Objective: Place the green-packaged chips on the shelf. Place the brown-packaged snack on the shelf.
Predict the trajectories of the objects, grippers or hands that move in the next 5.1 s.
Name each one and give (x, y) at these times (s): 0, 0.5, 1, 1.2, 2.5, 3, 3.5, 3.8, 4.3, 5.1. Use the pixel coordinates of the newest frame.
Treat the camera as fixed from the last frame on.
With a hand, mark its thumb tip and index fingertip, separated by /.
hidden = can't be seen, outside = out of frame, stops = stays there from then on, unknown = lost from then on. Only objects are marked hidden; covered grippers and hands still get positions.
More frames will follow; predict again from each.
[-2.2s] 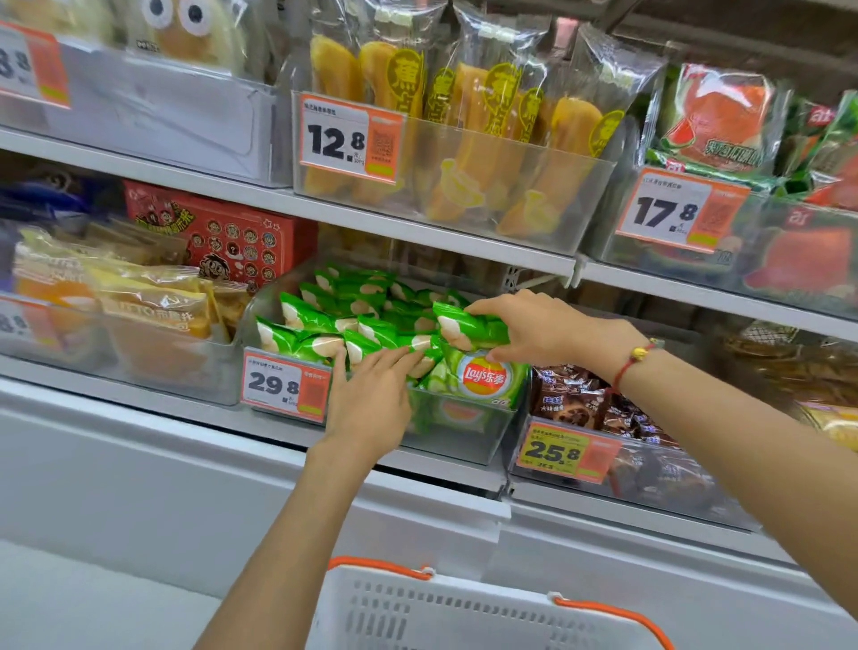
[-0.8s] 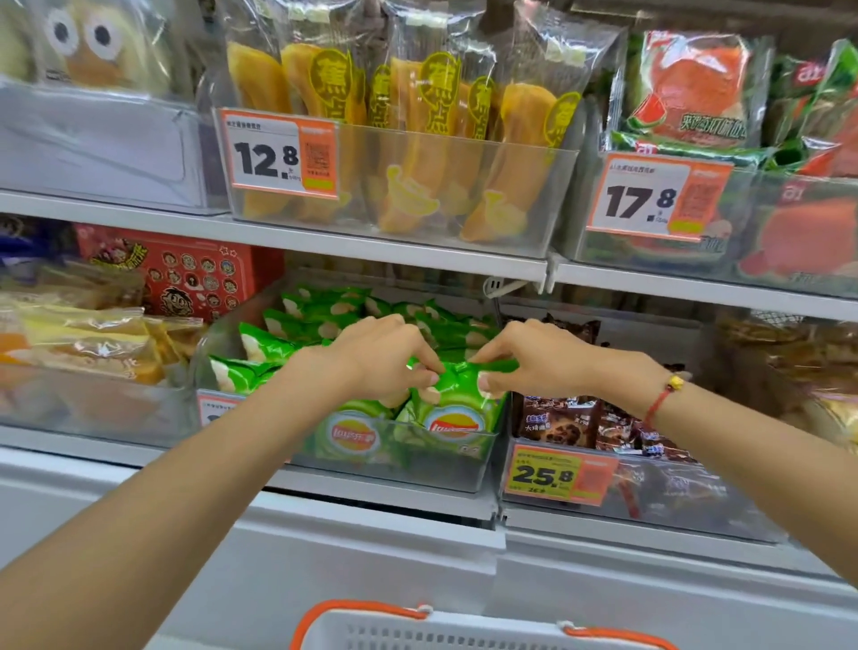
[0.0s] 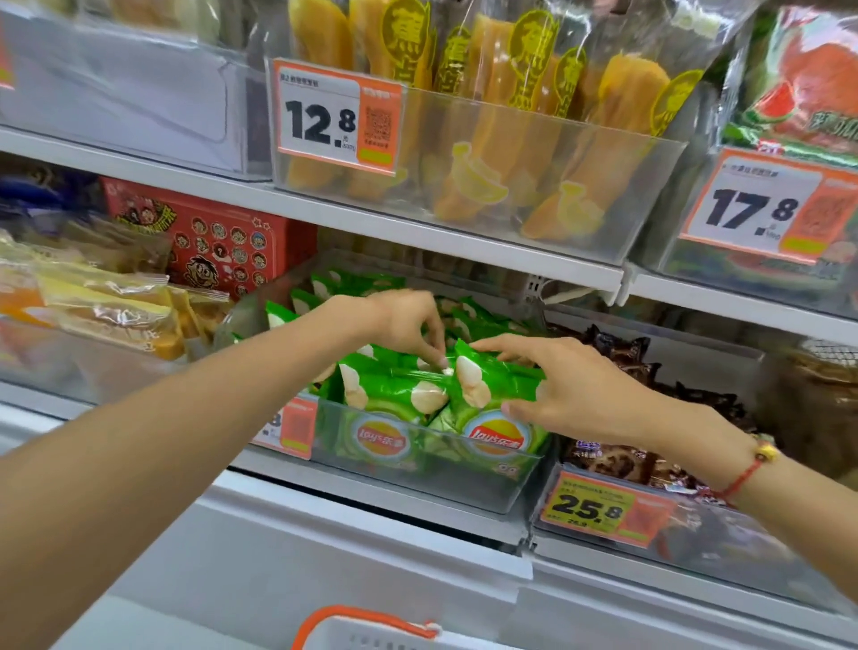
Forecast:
green Lay's chip bag: (493, 418) (495, 421) (477, 436) (477, 436) (442, 417) stops
brown cookie packet: hidden hidden hidden hidden outside outside outside outside outside (735, 420)
left hand: (451, 363)/(440, 360) (459, 329)/(451, 332) (454, 343)/(448, 343) (473, 331)/(474, 319) (556, 545)/(561, 525) outside outside outside outside/(603, 632) (582, 403)/(562, 362)
right hand: (489, 404)/(461, 334) (494, 405)/(467, 356) (474, 423)/(448, 374) (508, 393)/(485, 351) (655, 604)/(626, 589) outside outside outside outside (710, 415)/(723, 388)

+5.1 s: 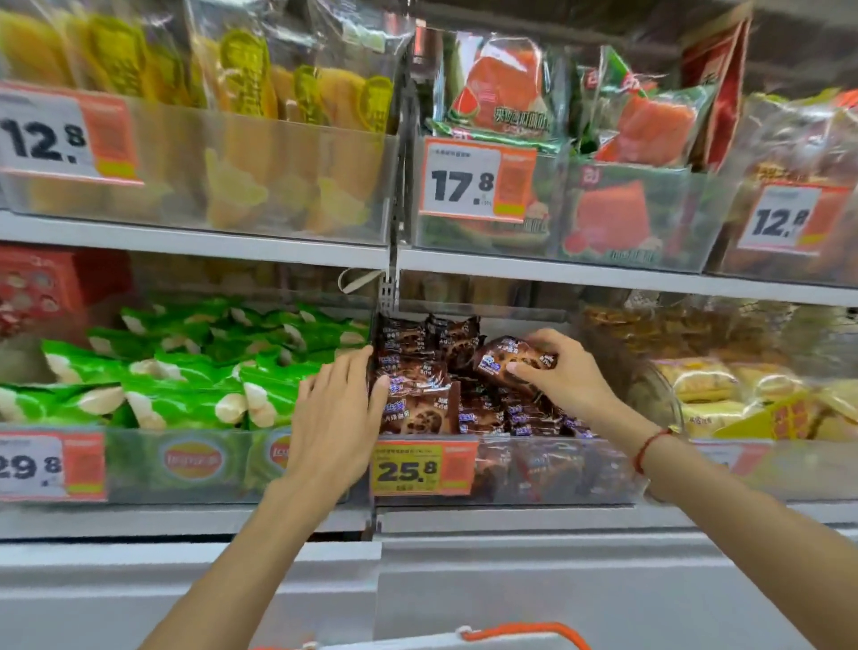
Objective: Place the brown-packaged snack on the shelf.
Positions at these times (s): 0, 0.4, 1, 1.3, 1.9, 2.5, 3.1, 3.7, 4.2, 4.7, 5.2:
brown cookie packet: (512, 362) (467, 349) (458, 351) (459, 354) (465, 359) (465, 359) (465, 359) (465, 359) (465, 359) (465, 359) hidden
brown cookie packet: hidden hidden hidden hidden hidden outside outside (461, 590) (494, 518) (538, 385) (480, 353)
left hand: (384, 374)/(370, 344) (387, 379)/(370, 351) (388, 378)/(370, 350) (387, 377)/(369, 347) (483, 544)/(475, 529) outside outside (411, 522)/(426, 561) (471, 531)/(467, 515) (423, 426)/(379, 353) (415, 438)/(369, 343)
right hand: (504, 365)/(516, 341) (459, 362)/(459, 340) (459, 365)/(449, 342) (468, 368)/(446, 344) (521, 562)/(508, 560) outside outside (474, 599)/(457, 585) (505, 535)/(496, 507) (526, 396)/(547, 364) (468, 368)/(470, 345)

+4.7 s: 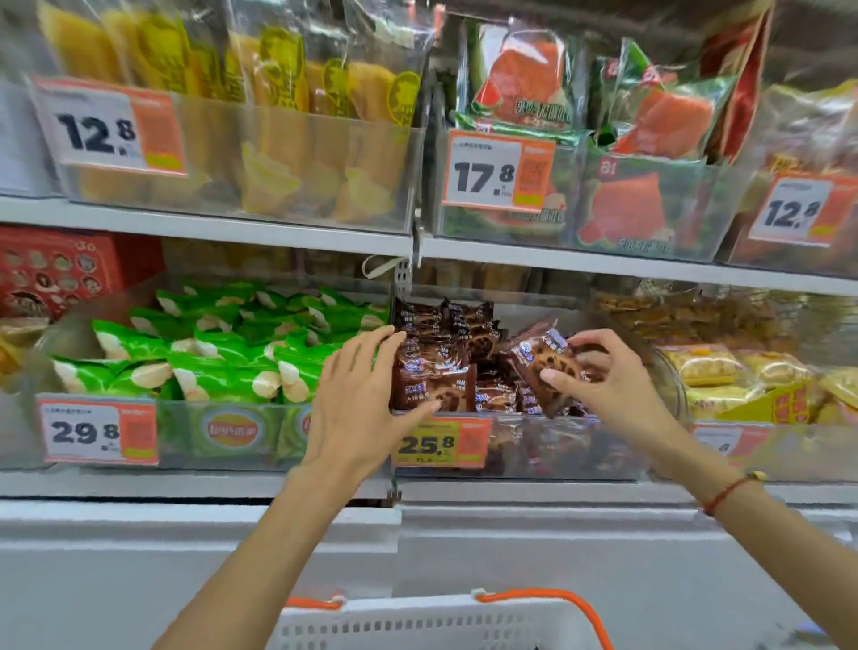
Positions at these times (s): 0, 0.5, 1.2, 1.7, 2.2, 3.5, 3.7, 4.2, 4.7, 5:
brown cookie packet: (550, 366) (493, 336) (482, 340) (494, 349) (482, 348) stops
brown cookie packet: hidden hidden hidden hidden hidden outside (471, 629) (452, 541) (494, 464) (499, 468)
left hand: (442, 401)/(401, 333) (434, 413)/(391, 324) (435, 411)/(389, 326) (434, 413)/(395, 323) (427, 558)/(432, 543) outside (459, 609)/(459, 590) (456, 551)/(454, 534) (496, 491)/(484, 471) (485, 489)/(489, 463)
right hand: (539, 376)/(559, 347) (482, 349)/(484, 328) (476, 355)/(469, 330) (501, 359)/(485, 327) (497, 605)/(477, 594) outside (484, 587)/(481, 593) (484, 498)/(479, 509) (498, 475)/(493, 464) (502, 495)/(506, 433)

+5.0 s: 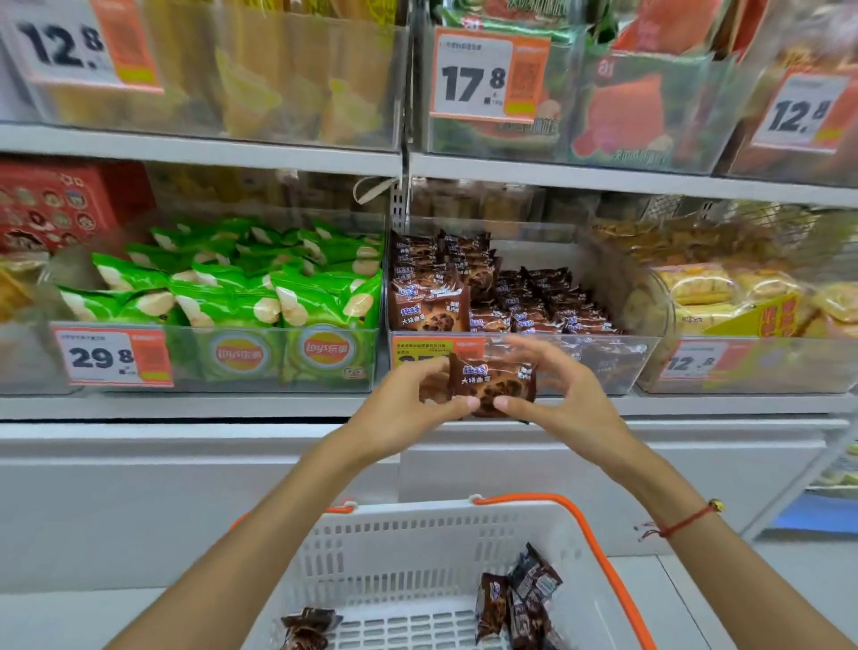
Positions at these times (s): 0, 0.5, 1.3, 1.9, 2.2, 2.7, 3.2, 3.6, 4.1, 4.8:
brown cookie packet: (491, 379) (520, 270) (482, 279) (485, 283) (485, 283) (485, 283) (485, 283) (485, 283) (485, 283) hidden
brown cookie packet: outside outside outside outside outside outside outside (473, 586) (470, 398) (514, 274)
left hand: (478, 397)/(482, 376) (426, 329)/(386, 261) (420, 335)/(388, 258) (428, 337)/(405, 287) (427, 475)/(425, 457) outside outside (455, 607)/(454, 576) (433, 373)/(428, 418) (434, 331)/(395, 261)
right hand: (493, 401)/(498, 346) (516, 282)/(527, 258) (477, 287)/(464, 263) (514, 317)/(504, 288) (480, 493)/(472, 486) outside outside (475, 567)/(470, 574) (499, 375)/(489, 380) (525, 280)/(529, 263)

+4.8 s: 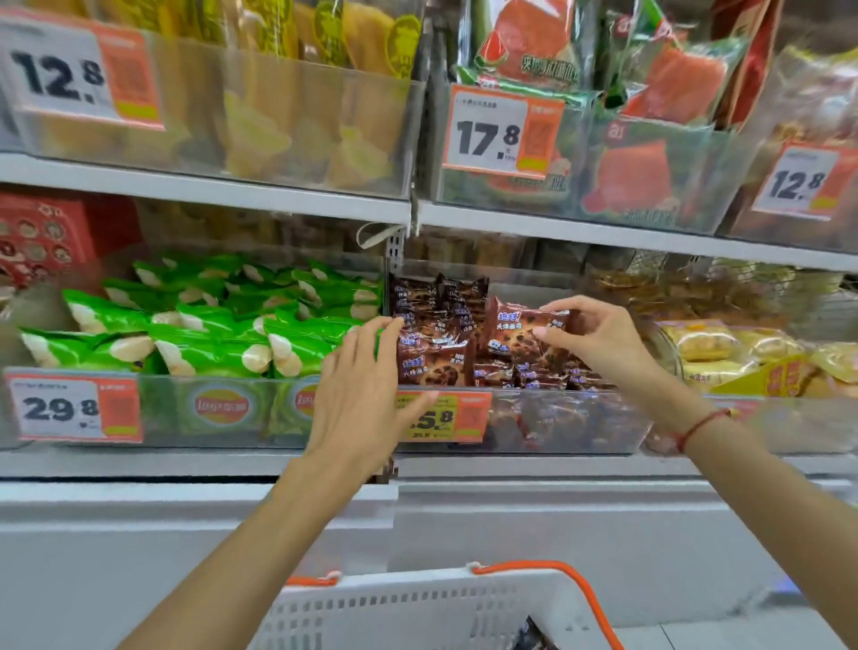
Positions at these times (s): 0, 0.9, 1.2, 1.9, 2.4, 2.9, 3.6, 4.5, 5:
brown cookie packet: (526, 330) (490, 336) (491, 341) (493, 347) (493, 347) (493, 347) (493, 347) (493, 347) hidden
brown cookie packet: hidden hidden hidden hidden outside outside (456, 555) (506, 405) (496, 346)
left hand: (439, 386)/(399, 310) (435, 378)/(390, 304) (436, 377)/(389, 306) (406, 468)/(411, 453) outside outside (451, 550)/(440, 541) (494, 379)/(476, 371) (421, 382)/(386, 317)
right hand: (533, 334)/(537, 316) (479, 345)/(472, 319) (482, 351)/(470, 324) (455, 558)/(450, 527) outside outside (459, 515)/(461, 504) (504, 403)/(495, 370) (485, 352)/(478, 328)

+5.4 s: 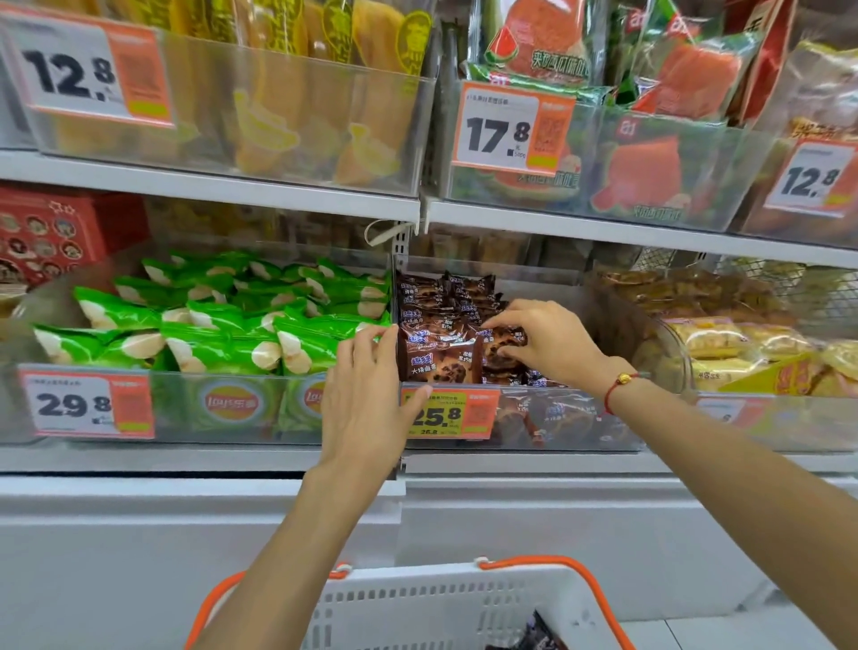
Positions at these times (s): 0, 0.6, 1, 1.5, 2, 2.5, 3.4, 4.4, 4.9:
brown cookie packet: outside outside outside outside outside outside (501, 460) (514, 351) (504, 355)
left hand: (431, 375)/(393, 312) (418, 386)/(397, 314) (383, 474)/(386, 458) outside outside outside (475, 457)/(476, 437) (428, 382)/(399, 310) (429, 379)/(398, 310)
right hand: (496, 346)/(482, 319) (512, 354)/(488, 317) (457, 477)/(460, 464) outside outside outside (502, 464)/(508, 421) (519, 354)/(513, 334) (503, 356)/(495, 325)

